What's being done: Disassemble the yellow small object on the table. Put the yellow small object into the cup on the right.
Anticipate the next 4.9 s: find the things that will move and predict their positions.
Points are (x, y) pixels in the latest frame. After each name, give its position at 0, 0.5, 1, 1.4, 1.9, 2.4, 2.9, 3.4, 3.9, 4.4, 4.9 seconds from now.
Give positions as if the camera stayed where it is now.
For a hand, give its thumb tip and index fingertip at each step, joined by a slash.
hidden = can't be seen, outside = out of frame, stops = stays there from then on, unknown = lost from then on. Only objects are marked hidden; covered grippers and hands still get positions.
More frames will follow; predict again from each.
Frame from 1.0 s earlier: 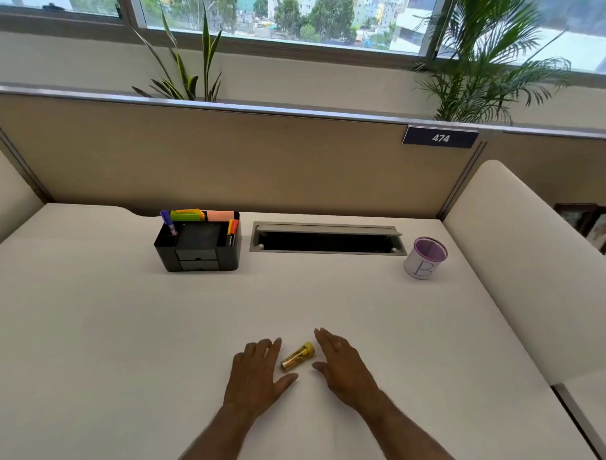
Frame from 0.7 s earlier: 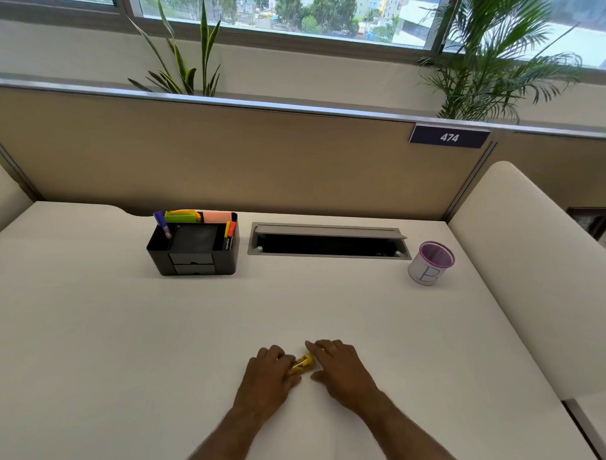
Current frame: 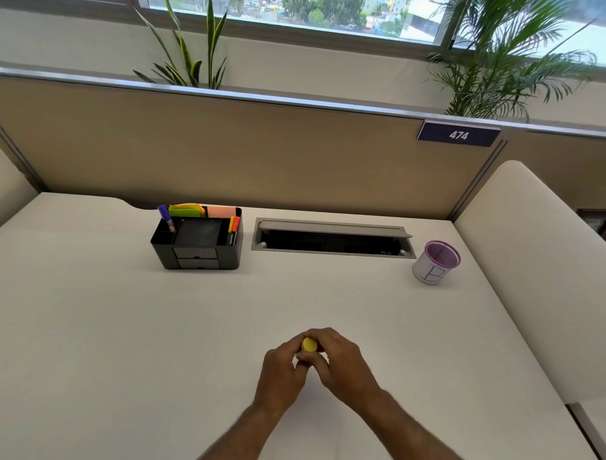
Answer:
translucent yellow tube: hidden hidden (292, 342) (282, 343) (288, 346) (331, 326) (415, 277) (454, 254) (453, 244) (451, 243) (452, 238)
small yellow cap: (310, 344) (307, 343) (323, 333) (306, 357) (305, 367) stops
left hand: (309, 355)/(315, 335) (307, 355)/(312, 337) (303, 352)/(296, 331) (293, 351)/(288, 334) (301, 353)/(296, 341) (346, 337)/(337, 312) (376, 314)/(357, 280) (384, 322)/(366, 282) (384, 321)/(367, 280) (385, 322)/(366, 280) (382, 314)/(363, 276)
right hand: (304, 349)/(303, 338) (300, 348)/(305, 335) (318, 341)/(325, 320) (302, 367)/(309, 336) (301, 372)/(315, 337) (329, 340)/(330, 323) (411, 287)/(421, 276) (453, 258)/(460, 249) (452, 246)/(467, 230) (452, 244)/(485, 219) (456, 237)/(471, 229)

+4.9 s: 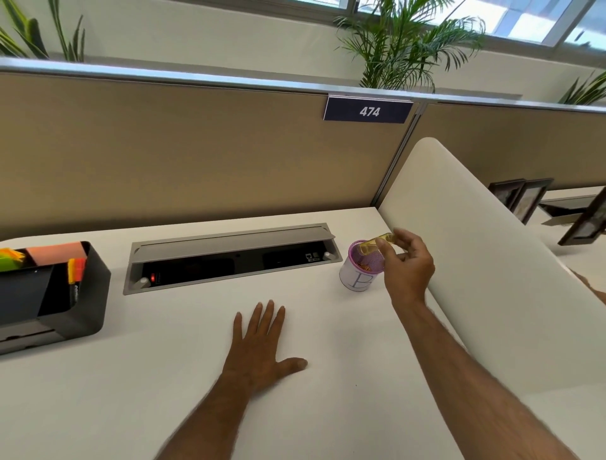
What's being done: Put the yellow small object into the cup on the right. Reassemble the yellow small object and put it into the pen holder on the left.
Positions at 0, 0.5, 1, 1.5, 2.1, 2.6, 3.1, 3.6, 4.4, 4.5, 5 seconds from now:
translucent yellow tube: (375, 244) (288, 291) (186, 381) (143, 448) outside outside outside outside outside outside (17, 398)
small yellow cap: outside outside outside outside outside outside outside outside outside outside (57, 367)
left hand: (305, 354)/(279, 303) (291, 317)/(275, 285) (202, 397)/(194, 378) outside/(152, 440) outside/(160, 451) outside outside outside outside outside outside/(45, 424)
right hand: (379, 242)/(394, 230) (300, 289)/(290, 295) outside/(214, 422) outside outside outside outside outside outside outside/(150, 459) (21, 390)/(28, 349)

